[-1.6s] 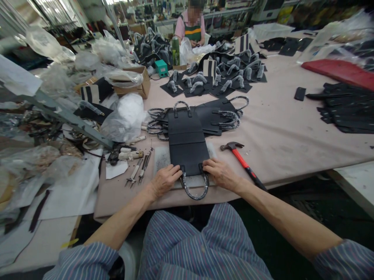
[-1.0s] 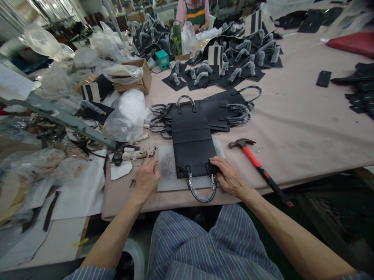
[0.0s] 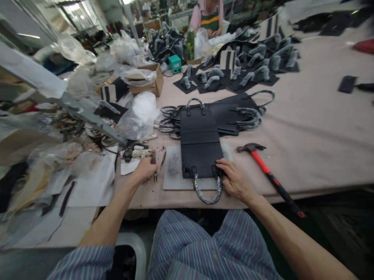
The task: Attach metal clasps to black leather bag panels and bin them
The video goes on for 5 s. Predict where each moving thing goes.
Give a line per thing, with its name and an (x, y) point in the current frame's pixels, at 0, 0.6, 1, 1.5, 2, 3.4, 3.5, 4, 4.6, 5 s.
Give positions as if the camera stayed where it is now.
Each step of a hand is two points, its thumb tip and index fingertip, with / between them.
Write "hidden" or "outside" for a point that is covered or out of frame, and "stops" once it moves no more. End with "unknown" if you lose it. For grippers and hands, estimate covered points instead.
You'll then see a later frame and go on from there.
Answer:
red and black claw hammer: (265, 168) (265, 168) (265, 168) (265, 168) (265, 168) (265, 165) (265, 166) (273, 145) (250, 165) (269, 159)
flat narrow two-prong punch: (154, 162) (156, 163) (160, 165) (170, 161) (194, 157) (206, 159) (205, 159) (202, 158) (203, 163) (204, 159)
left hand: (156, 169)/(156, 168) (164, 169)/(160, 166) (161, 173)/(162, 170) (175, 165)/(175, 163) (198, 164)/(198, 162) (203, 167)/(206, 165) stops
right hand: (227, 176)/(216, 167) (228, 177)/(217, 166) (228, 176)/(217, 166) (228, 176)/(217, 165) (228, 176)/(218, 165) (254, 168)/(254, 158) (263, 170)/(265, 168) (261, 156)/(260, 166) (247, 168)/(262, 178) (259, 162)/(268, 174)

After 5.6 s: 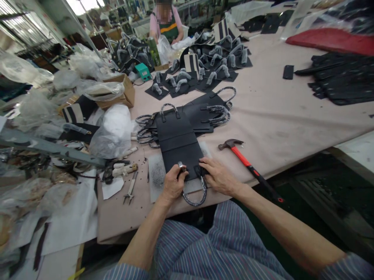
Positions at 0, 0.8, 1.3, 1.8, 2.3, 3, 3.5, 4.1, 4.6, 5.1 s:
red and black claw hammer: (245, 163) (245, 163) (245, 163) (245, 163) (245, 163) (247, 167) (222, 159) (261, 136) (244, 157) (246, 160)
flat narrow two-prong punch: (181, 167) (172, 166) (171, 167) (173, 168) (182, 167) (185, 162) (185, 162) (187, 162) (188, 164) (193, 165)
right hand: (209, 173)/(200, 163) (207, 174)/(198, 163) (207, 174)/(198, 163) (207, 174)/(199, 163) (207, 174)/(198, 163) (243, 173)/(244, 172) (222, 162)/(235, 168) (236, 155)/(242, 163) (243, 157)/(247, 164) (201, 173)/(195, 165)

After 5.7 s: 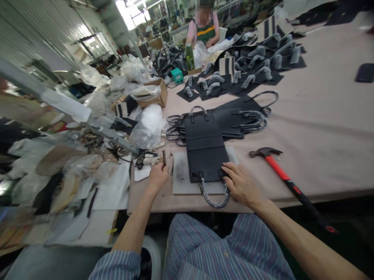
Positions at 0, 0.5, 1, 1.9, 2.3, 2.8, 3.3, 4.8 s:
red and black claw hammer: (283, 177) (283, 177) (283, 177) (283, 177) (283, 177) (283, 177) (278, 171) (246, 174)
flat narrow two-prong punch: (164, 159) (163, 166) (163, 173) stops
thin metal punch: (172, 166) (172, 166) (171, 158) (202, 161) (204, 162) (205, 163) (208, 164) (209, 168)
left hand: (166, 167)/(167, 170) (166, 170)/(166, 170) (172, 166)/(172, 165) (207, 163)/(206, 164) (208, 165)/(208, 166) (209, 167)/(209, 167) (210, 169)/(211, 170) (210, 170)/(212, 171)
right hand: (224, 177)/(220, 169) (224, 177)/(219, 169) (224, 176)/(219, 168) (225, 176)/(220, 167) (225, 176)/(220, 167) (225, 176)/(220, 167) (265, 172)/(269, 161) (241, 173)/(249, 180)

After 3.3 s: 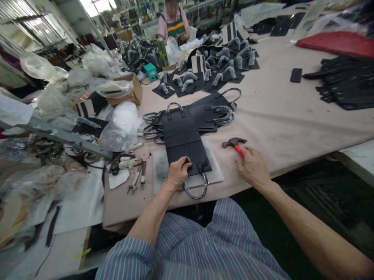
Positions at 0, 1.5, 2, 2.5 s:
red and black claw hammer: (246, 158) (220, 164) (222, 153) (223, 144)
right hand: (236, 160)/(238, 150) (216, 164)/(223, 170) unknown

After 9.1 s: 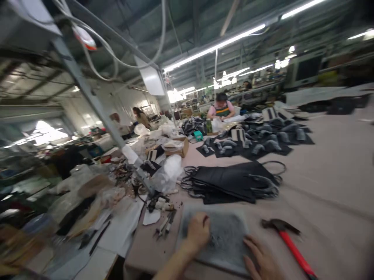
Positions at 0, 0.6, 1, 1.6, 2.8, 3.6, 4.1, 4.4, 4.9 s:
black bag panel with metal clasp: (229, 179) (228, 176) (226, 176) (218, 168) (219, 204) stops
wide forked metal punch: (162, 225) (162, 225) (162, 225) (162, 225) (162, 225) (162, 225) (165, 223) (166, 221) (166, 211)
left hand: (208, 222)/(210, 219) (217, 185)/(216, 178) (218, 185)/(218, 180) (204, 158)/(206, 158) (190, 255)/(189, 240) (211, 258)/(215, 256) (173, 224)/(176, 223) (165, 226)/(163, 224) (170, 220)/(166, 221)

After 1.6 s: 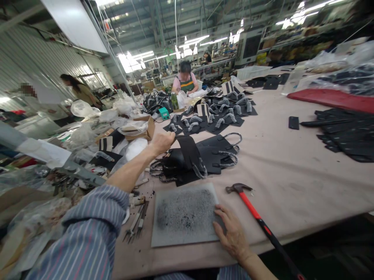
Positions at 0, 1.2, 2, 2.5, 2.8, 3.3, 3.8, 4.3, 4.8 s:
black bag panel with metal clasp: (187, 150) (190, 186) stops
wide forked metal punch: (134, 223) (134, 223) (134, 223) (135, 221) (136, 220) (132, 213) (163, 209) (166, 214) (168, 216)
left hand: (171, 141)/(173, 140) (167, 247)/(165, 232) (187, 241)/(191, 236) (144, 223)/(148, 219) (136, 226)/(133, 224) (140, 221)/(135, 223) (172, 213)/(170, 209) (175, 218)/(173, 216) (176, 219)/(175, 216)
right hand: (216, 223)/(214, 213) (198, 169)/(199, 164) (216, 231)/(211, 213) (214, 229)/(211, 211) stops

